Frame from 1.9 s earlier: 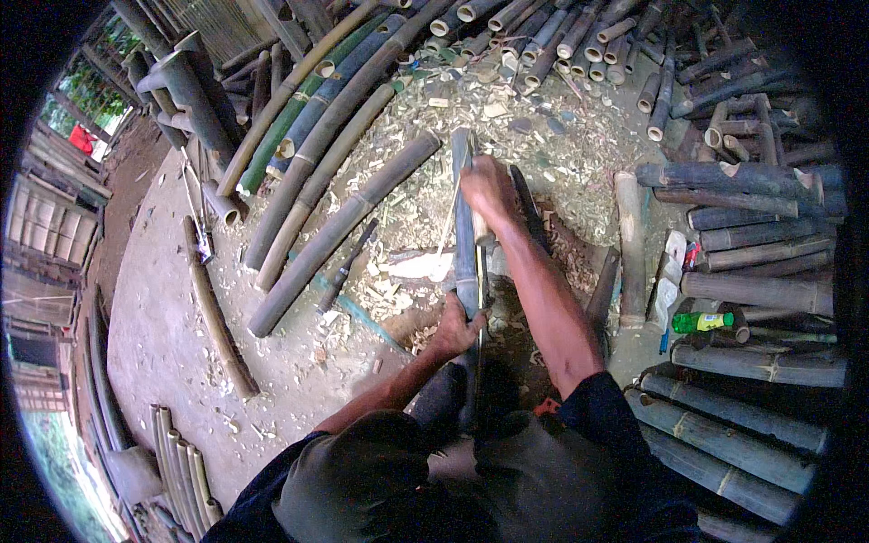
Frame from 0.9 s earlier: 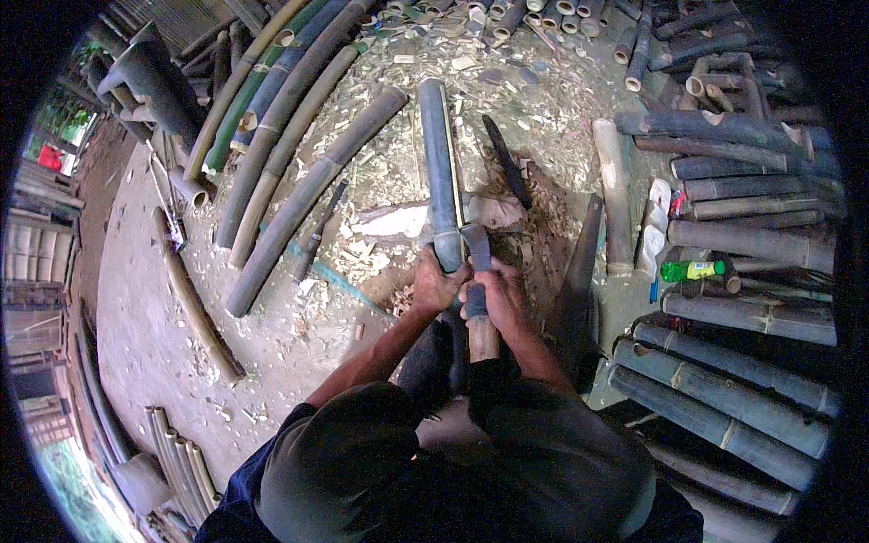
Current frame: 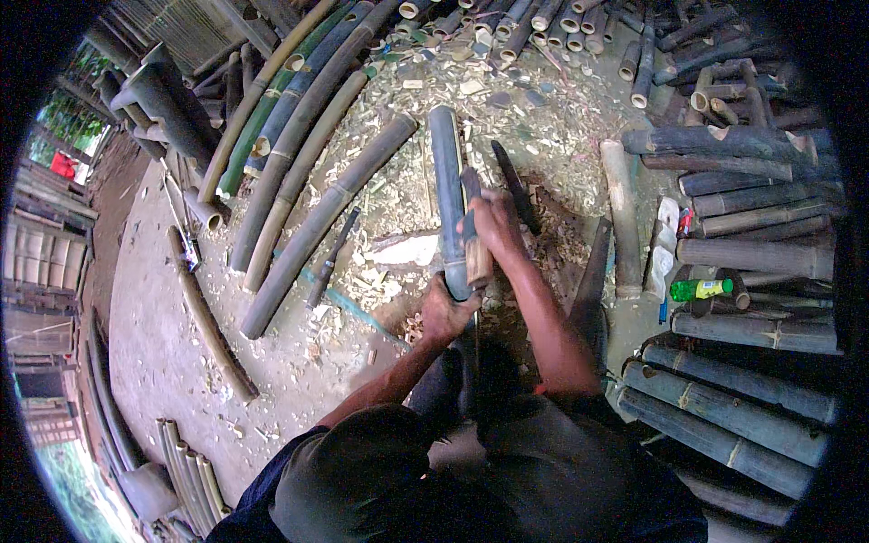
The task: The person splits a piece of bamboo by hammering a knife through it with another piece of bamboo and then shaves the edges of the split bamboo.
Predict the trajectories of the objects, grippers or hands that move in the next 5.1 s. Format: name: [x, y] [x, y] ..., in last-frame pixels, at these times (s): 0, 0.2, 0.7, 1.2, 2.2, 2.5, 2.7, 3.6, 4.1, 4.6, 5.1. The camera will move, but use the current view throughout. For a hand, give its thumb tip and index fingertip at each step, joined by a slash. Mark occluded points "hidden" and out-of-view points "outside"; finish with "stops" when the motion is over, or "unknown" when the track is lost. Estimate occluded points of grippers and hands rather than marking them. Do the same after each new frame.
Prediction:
split blue-gray bamboo pole: [456, 261] [461, 259] [461, 261] [460, 262] [463, 263] [464, 256] [442, 195] [469, 279] stops
hooked machete with wooden handle: [474, 220] [473, 173] [502, 211] [497, 309] [460, 163] [497, 144] [612, 216] [528, 323] [504, 359] [492, 330] [499, 344]
left hand: [482, 294]/[450, 277] [481, 296]/[451, 279] [473, 295]/[466, 279] [471, 297]/[469, 283] [473, 298]/[469, 287] [484, 281]/[453, 252] [462, 213]/[441, 172] [443, 278]/[440, 245] [476, 332]/[461, 319] stops
right hand: [476, 201]/[467, 209] [474, 152]/[470, 159] [494, 209]/[489, 198] [484, 324]/[493, 291] [445, 166]/[458, 140] [488, 136]/[489, 125] [618, 210]/[604, 201] [512, 328]/[513, 303] [492, 359]/[490, 344] [481, 333]/[484, 317] [488, 344]/[485, 328]

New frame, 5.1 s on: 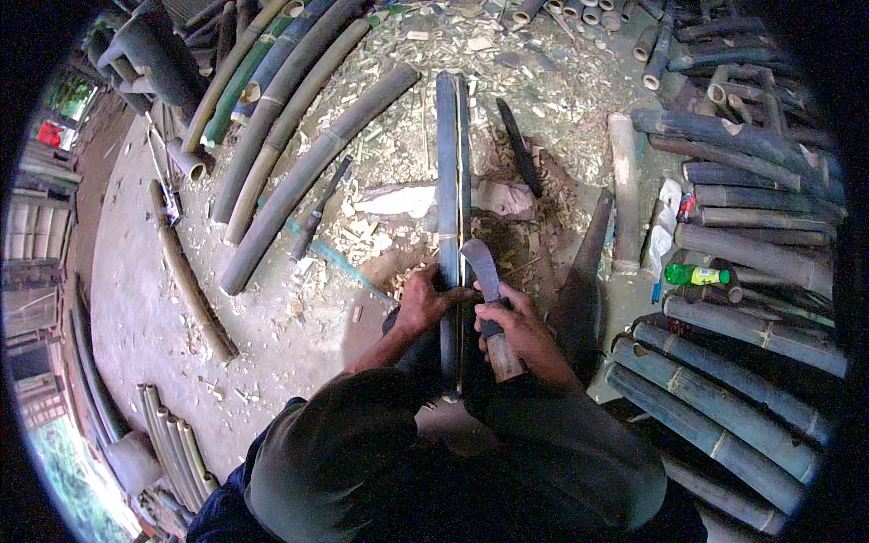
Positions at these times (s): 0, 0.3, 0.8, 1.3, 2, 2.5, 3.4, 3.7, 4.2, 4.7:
hooked machete with wooden handle: [492, 307] [486, 289] [495, 290] [474, 208] [477, 165] [479, 115] [485, 304] [475, 290] [479, 316] [472, 308]
left hand: [469, 295]/[454, 281] [464, 293]/[450, 276] [464, 293]/[444, 283] [467, 293]/[445, 282] [466, 294]/[452, 280] [466, 297]/[453, 282] [468, 289]/[447, 261] [471, 290]/[448, 265] [462, 294]/[451, 262] [464, 288]/[442, 266]
right hand: [481, 306]/[477, 289] [473, 281]/[470, 272] [488, 289]/[484, 286] [469, 204]/[463, 197] [473, 154]/[472, 150] [465, 110]/[465, 113] [480, 322]/[489, 279] [463, 282]/[477, 252] [476, 329]/[484, 281] [467, 324]/[480, 278]

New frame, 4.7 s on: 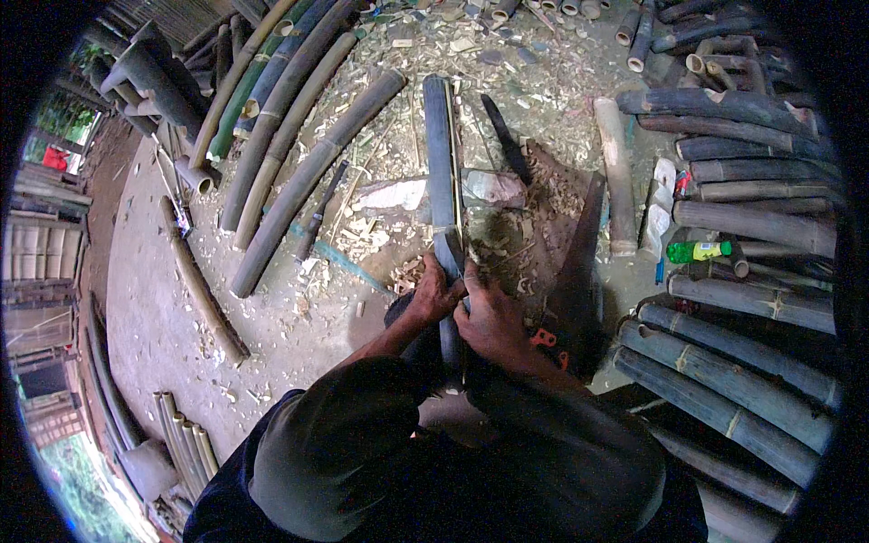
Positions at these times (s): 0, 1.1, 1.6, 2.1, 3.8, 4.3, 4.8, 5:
hooked machete with wooden handle: [467, 293] [453, 128] [481, 286] [479, 275] [472, 191] [470, 220] [472, 192] [465, 134]
left hand: [463, 279]/[441, 260] [467, 284]/[443, 256] [454, 283]/[450, 263] [459, 284]/[448, 271] [459, 286]/[448, 272] stops
right hand: [463, 309]/[473, 264] [433, 122]/[451, 107] [468, 295]/[470, 274] [462, 281]/[466, 269] [456, 197]/[462, 189] [462, 225]/[467, 210] [455, 188]/[457, 175] [454, 133]/[461, 125]

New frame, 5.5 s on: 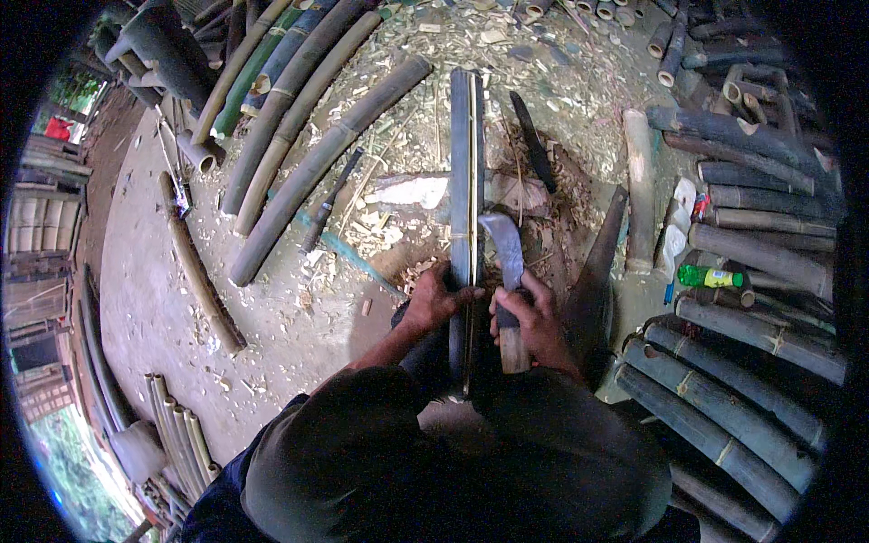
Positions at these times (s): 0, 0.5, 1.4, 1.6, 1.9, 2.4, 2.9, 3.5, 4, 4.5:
hooked machete with wooden handle: [511, 291] [505, 304] [515, 303] [515, 308] [509, 303] [499, 237] [500, 125] [514, 276] [507, 298] [504, 213]
left hand: [480, 295]/[467, 273] [476, 292]/[457, 276] [478, 293]/[460, 278] [478, 292]/[455, 280] [478, 293]/[453, 281] [475, 292]/[461, 279] [477, 296]/[455, 285] [475, 279]/[471, 260] [477, 281]/[453, 260] [480, 283]/[454, 260]
right hand: [502, 288]/[498, 266] [502, 298]/[492, 285] [509, 299]/[501, 280] [509, 306]/[500, 285] [505, 298]/[496, 283] [495, 224]/[485, 217] [491, 103]/[487, 115] [501, 280]/[502, 248] [487, 312]/[504, 276] [491, 207]/[492, 197]

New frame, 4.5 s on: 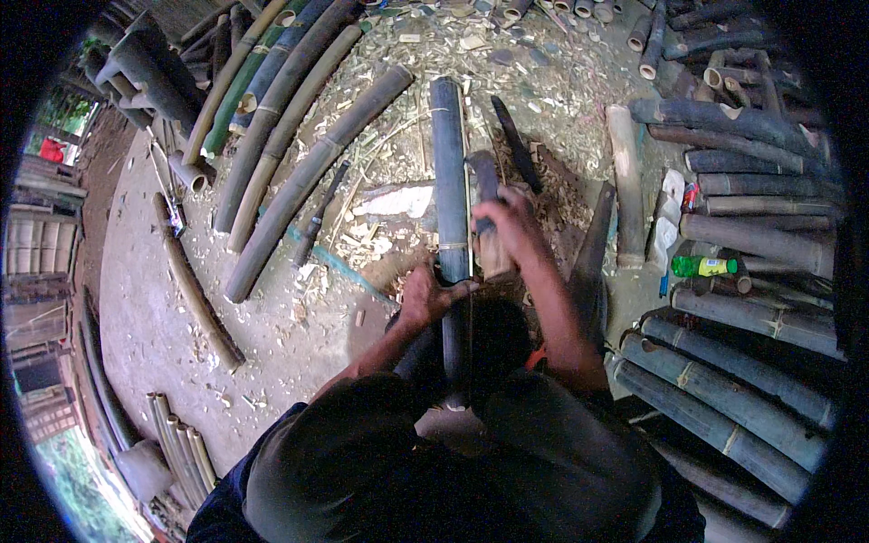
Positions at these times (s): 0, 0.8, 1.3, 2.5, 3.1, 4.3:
split blue-gray bamboo pole: [454, 244] [394, 90] [438, 229] [459, 248] stops
hooked machete with wooden handle: [487, 216] [609, 246] [602, 273] [499, 306] [495, 330] [554, 222]
left hand: [469, 288]/[443, 267] [422, 103]/[415, 74] [447, 225]/[461, 218] [470, 312]/[450, 295] [477, 306]/[454, 282] [457, 302]/[453, 271]
right hand: [474, 211]/[475, 201] [604, 235]/[599, 229] [595, 282]/[595, 252] [488, 316]/[492, 297] [488, 331]/[489, 317] [564, 223]/[594, 180]

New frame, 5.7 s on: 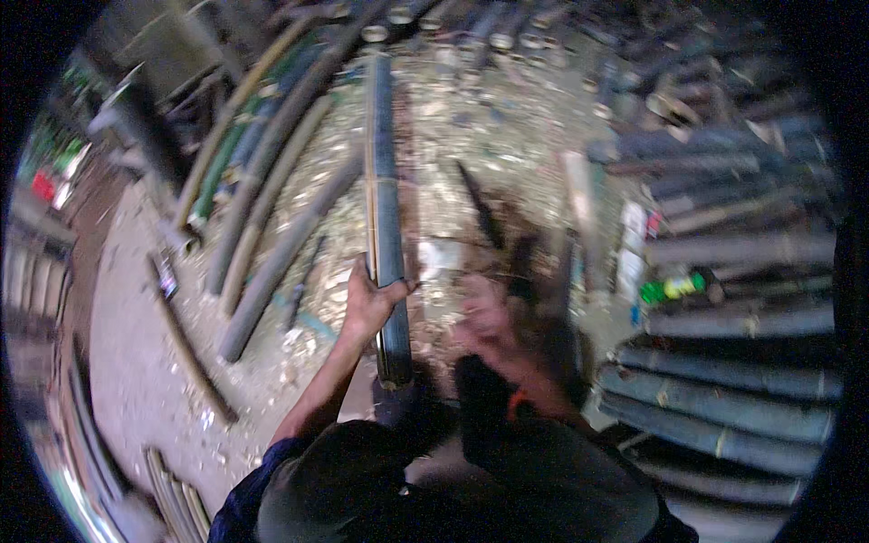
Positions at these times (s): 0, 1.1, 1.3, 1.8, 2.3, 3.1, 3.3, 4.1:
split blue-gray bamboo pole: [386, 224] [550, 209] stops
gray-brown bamboo pole: [296, 238] [284, 250] [287, 234] [408, 295] [418, 304] [415, 289] stops
narrow dark chisel-like knife: [303, 285] [303, 285] [303, 285] [303, 285] [296, 283] [271, 236] [337, 217] [373, 180]
short pale bamboo club: [585, 224] [585, 224] [585, 224] [585, 224] [585, 224] [585, 224] [585, 224] [612, 207]
left hand: [412, 285]/[390, 258] [284, 282]/[267, 261] [303, 263]/[297, 249] [439, 334]/[429, 317] [299, 309]/[280, 293] [272, 211]/[278, 214] [320, 179]/[334, 181] [386, 149]/[391, 157]
right hand: [456, 333]/[466, 284] [486, 268]/[508, 282] [466, 262]/[487, 259] [420, 303]/[449, 286] [409, 322]/[424, 307] [426, 327]/[435, 310] [539, 245]/[552, 235] [624, 238]/[604, 238]

